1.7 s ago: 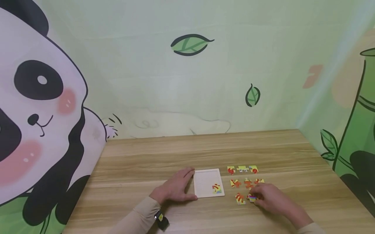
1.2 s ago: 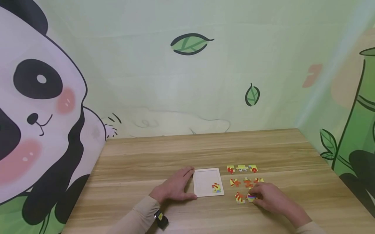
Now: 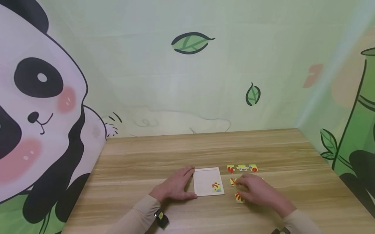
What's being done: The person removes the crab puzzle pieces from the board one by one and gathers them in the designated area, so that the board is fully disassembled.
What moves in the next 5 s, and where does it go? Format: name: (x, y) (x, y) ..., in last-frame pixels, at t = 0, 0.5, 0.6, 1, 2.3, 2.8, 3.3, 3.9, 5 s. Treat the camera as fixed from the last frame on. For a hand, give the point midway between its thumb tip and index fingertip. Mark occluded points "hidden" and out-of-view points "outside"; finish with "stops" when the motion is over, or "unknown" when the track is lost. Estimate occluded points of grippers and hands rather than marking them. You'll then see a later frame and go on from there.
right hand: (231, 182) (223, 181) (221, 180) (217, 180) (211, 181) stops

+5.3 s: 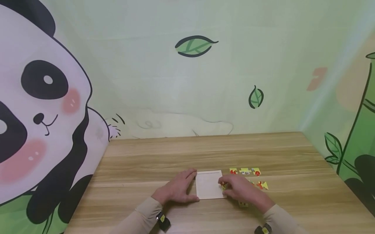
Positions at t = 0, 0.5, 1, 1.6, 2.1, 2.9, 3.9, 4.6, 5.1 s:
yellow puzzle piece with red stripes and a blue corner: (224, 186) (233, 187) (240, 189) (248, 191) (253, 192) (261, 192) (267, 194) (270, 197) (268, 199)
right hand: (216, 183) (223, 183) (230, 184) (236, 186) (241, 188) (249, 187) (255, 190) (259, 193) (258, 194)

